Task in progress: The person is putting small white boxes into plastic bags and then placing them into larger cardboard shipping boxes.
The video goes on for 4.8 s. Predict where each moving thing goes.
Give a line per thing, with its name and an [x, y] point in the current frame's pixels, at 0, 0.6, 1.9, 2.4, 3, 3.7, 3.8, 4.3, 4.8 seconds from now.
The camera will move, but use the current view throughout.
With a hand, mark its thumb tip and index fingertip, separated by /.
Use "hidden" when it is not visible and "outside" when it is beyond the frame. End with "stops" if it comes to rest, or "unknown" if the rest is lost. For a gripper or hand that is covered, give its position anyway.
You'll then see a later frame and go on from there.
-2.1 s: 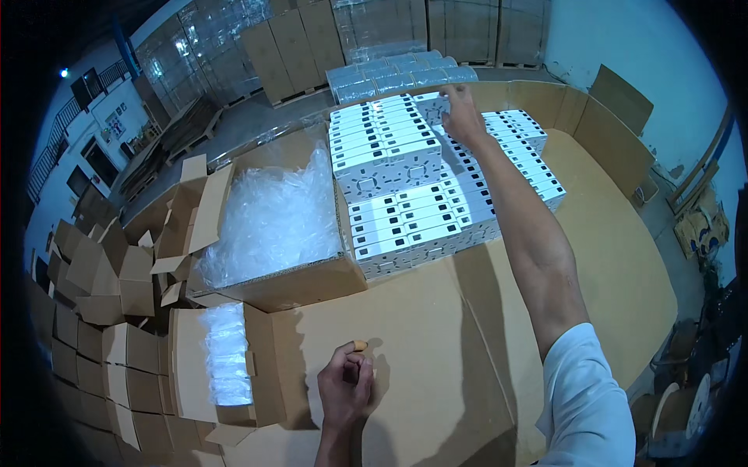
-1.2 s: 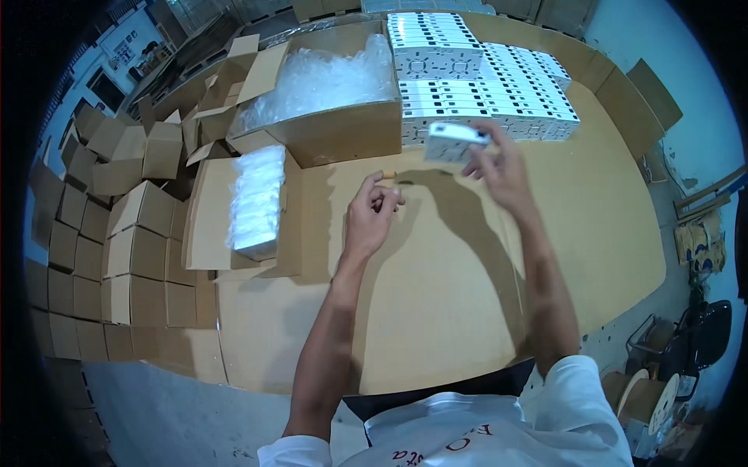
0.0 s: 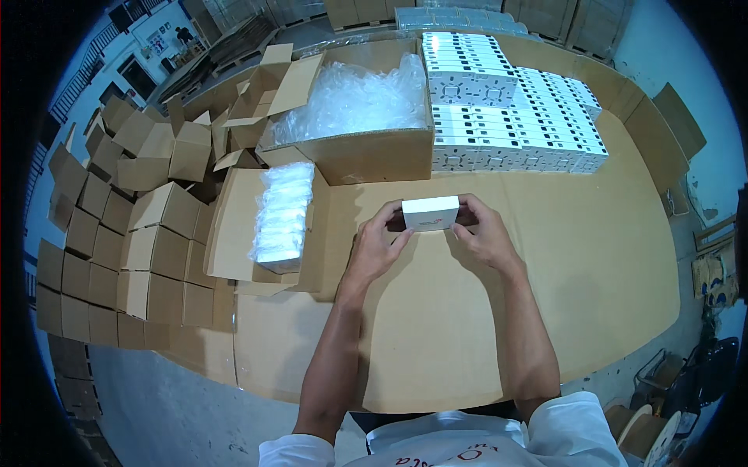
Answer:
clear plastic bag: hidden hidden [451, 256] [433, 258] [443, 260] [434, 289] [436, 293] [424, 304] [417, 308]
left hand: [412, 232]/[404, 204] [449, 82]/[440, 58] [432, 281]/[406, 223] [415, 259]/[407, 224] [422, 260]/[413, 229] [420, 268]/[412, 234] [417, 271]/[411, 239] [402, 264]/[403, 245] [387, 264]/[390, 240]
right hand: [456, 227]/[453, 205] [497, 219]/[505, 180] [468, 258]/[460, 248] [444, 251]/[442, 236] [468, 243]/[469, 226] [451, 251]/[447, 250] [448, 252]/[443, 251] [448, 264]/[450, 269] [439, 273]/[441, 277]

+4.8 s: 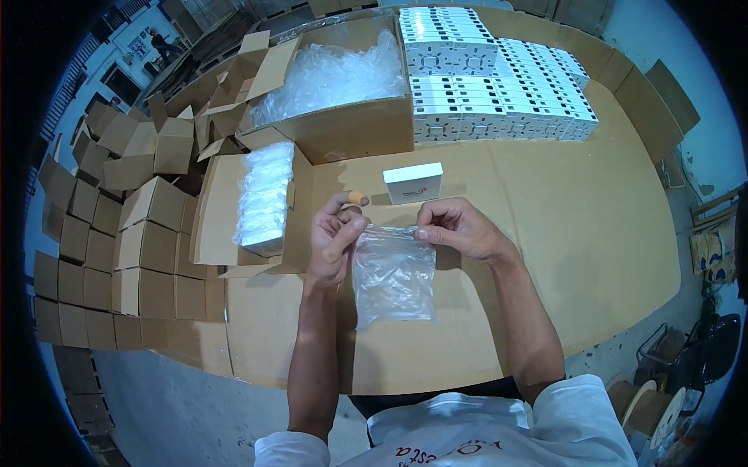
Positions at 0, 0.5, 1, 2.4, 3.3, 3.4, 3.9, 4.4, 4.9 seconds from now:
small white box: [413, 183] [413, 183] [413, 183] [418, 192] [392, 191] [386, 185] [382, 187] [386, 195] [387, 207]
clear plastic bag: [394, 274] [397, 243] [391, 220] [379, 230] [382, 233] [381, 229] [385, 224] [389, 222] [392, 226]
left hand: [358, 228]/[361, 203] [369, 228]/[356, 177] [374, 238]/[367, 200] [370, 235]/[364, 202] [378, 208]/[380, 201] [375, 204]/[378, 198] [372, 205]/[370, 185] [343, 194]/[360, 179] [345, 195]/[343, 183]
right hand: [416, 236]/[419, 241] [424, 221]/[422, 223] [445, 178]/[442, 154] [450, 189]/[454, 175] [418, 195]/[432, 180] [415, 200]/[429, 183] [418, 194]/[414, 196] [423, 190]/[421, 188] [422, 189]/[419, 189]

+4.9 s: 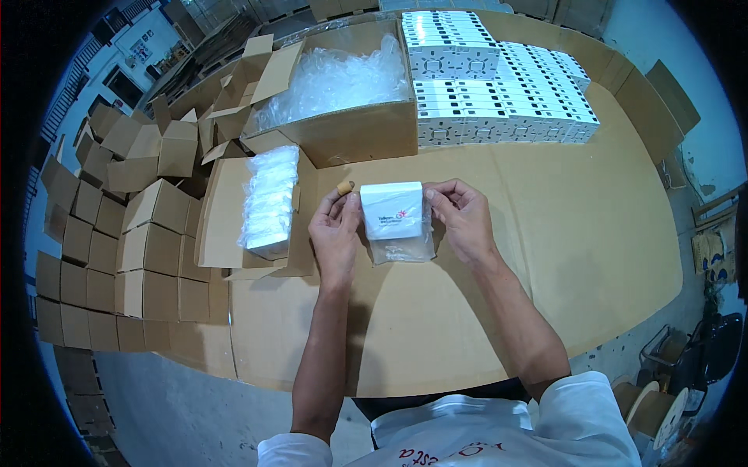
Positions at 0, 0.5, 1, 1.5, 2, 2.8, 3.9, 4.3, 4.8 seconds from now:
small white box: [393, 210] [397, 215] [393, 205] [408, 214] [408, 213] [404, 211] [402, 220] [401, 221] [359, 250]
clear plastic bag: [397, 229] [403, 230] [397, 217] [407, 212] [405, 209] [404, 207] [402, 215] [399, 220] [356, 251]
left hand: [351, 199]/[349, 186] [363, 207]/[360, 192] [354, 203]/[346, 188] [361, 224]/[356, 211] [354, 210]/[351, 198] [389, 212]/[389, 196] [370, 205]/[385, 208] [367, 204]/[377, 193] [359, 252]/[359, 234]
right hand: [427, 192]/[424, 192] [432, 191]/[428, 192] [435, 186]/[432, 183] [446, 199]/[446, 197] [440, 188]/[439, 189] [424, 203]/[415, 195] [427, 206]/[412, 202] [416, 224]/[407, 207] [383, 248]/[376, 238]

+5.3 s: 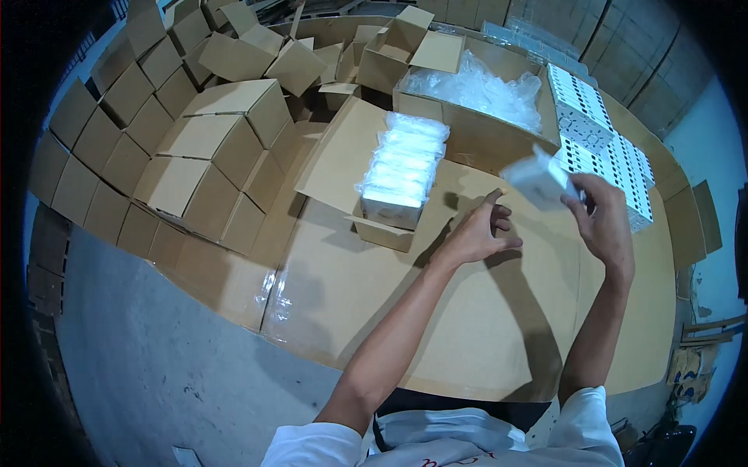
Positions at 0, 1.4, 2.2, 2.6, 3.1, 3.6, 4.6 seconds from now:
small white box: [542, 183] [387, 202] [374, 214] [377, 211] [381, 200] stops
clear plastic bag: [539, 181] [382, 201] [371, 212] [374, 208] [380, 198] stops
left hand: [519, 245]/[500, 192] [510, 233]/[511, 209] [518, 236]/[511, 203] [525, 234]/[520, 203] [541, 206]/[537, 186] [586, 209]/[581, 197] [614, 205]/[611, 197]
right hand: [562, 202]/[564, 189] [403, 207]/[405, 193] [402, 213]/[404, 212] [407, 205]/[402, 200] [507, 190]/[490, 173] [659, 138]/[656, 126] [676, 183]/[678, 167]

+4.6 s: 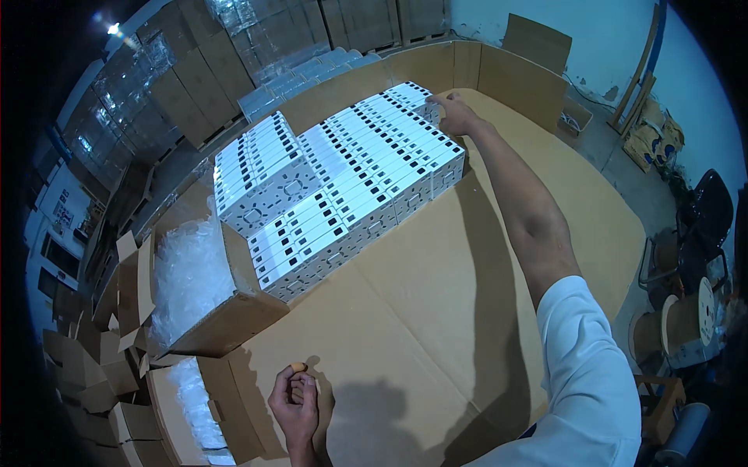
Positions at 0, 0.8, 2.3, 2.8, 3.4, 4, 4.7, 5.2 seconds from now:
small white box: [431, 112] [515, 180] [297, 397] stops
clear plastic bag: hidden hidden hidden hidden [184, 426] outside outside outside
left hand: [309, 378]/[302, 368] [280, 401]/[275, 390] [195, 443]/[183, 427] [179, 291]/[164, 278] [190, 462]/[174, 447] outside outside outside
right hand: [444, 125]/[429, 100] [513, 193]/[510, 177] [289, 444]/[283, 421] [293, 459]/[286, 408] outside/[285, 431] outside outside outside

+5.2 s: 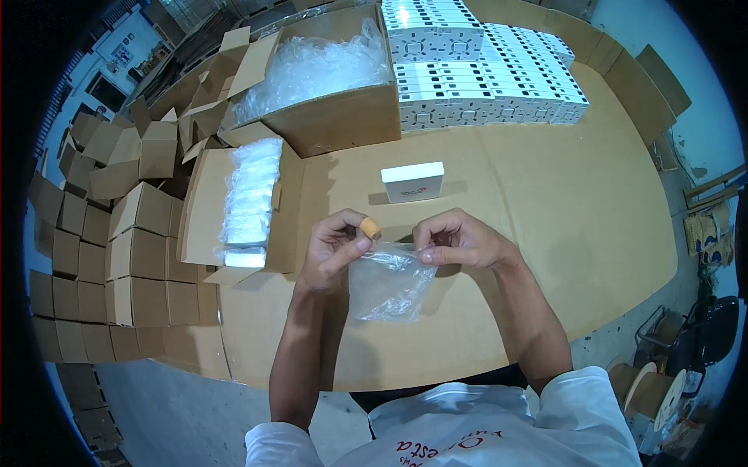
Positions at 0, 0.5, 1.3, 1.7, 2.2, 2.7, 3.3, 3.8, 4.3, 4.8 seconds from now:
small white box: [413, 182] [413, 182] [412, 181] [427, 156] [416, 182] [408, 209] [385, 203] [390, 201] [398, 218] [394, 215]
clear plastic bag: [389, 281] [388, 243] [397, 236] [394, 235] [387, 237] [391, 240] [381, 231] [386, 221] [393, 213] [388, 210]
left hand: [368, 242]/[371, 232] [375, 252]/[362, 189] [384, 255]/[383, 219] [379, 251]/[381, 218] [373, 248]/[373, 216] [377, 250]/[379, 216] [368, 211]/[375, 201] [369, 206]/[374, 194] [359, 203]/[372, 194] [362, 209]/[358, 191]
right hand: [422, 260]/[425, 260] [428, 245]/[432, 241] [435, 188]/[430, 168] [455, 174]/[464, 164] [448, 191]/[456, 178] [435, 204]/[441, 189] [422, 201]/[427, 196] [419, 195]/[414, 186] [426, 190]/[419, 185] [429, 192]/[426, 179]

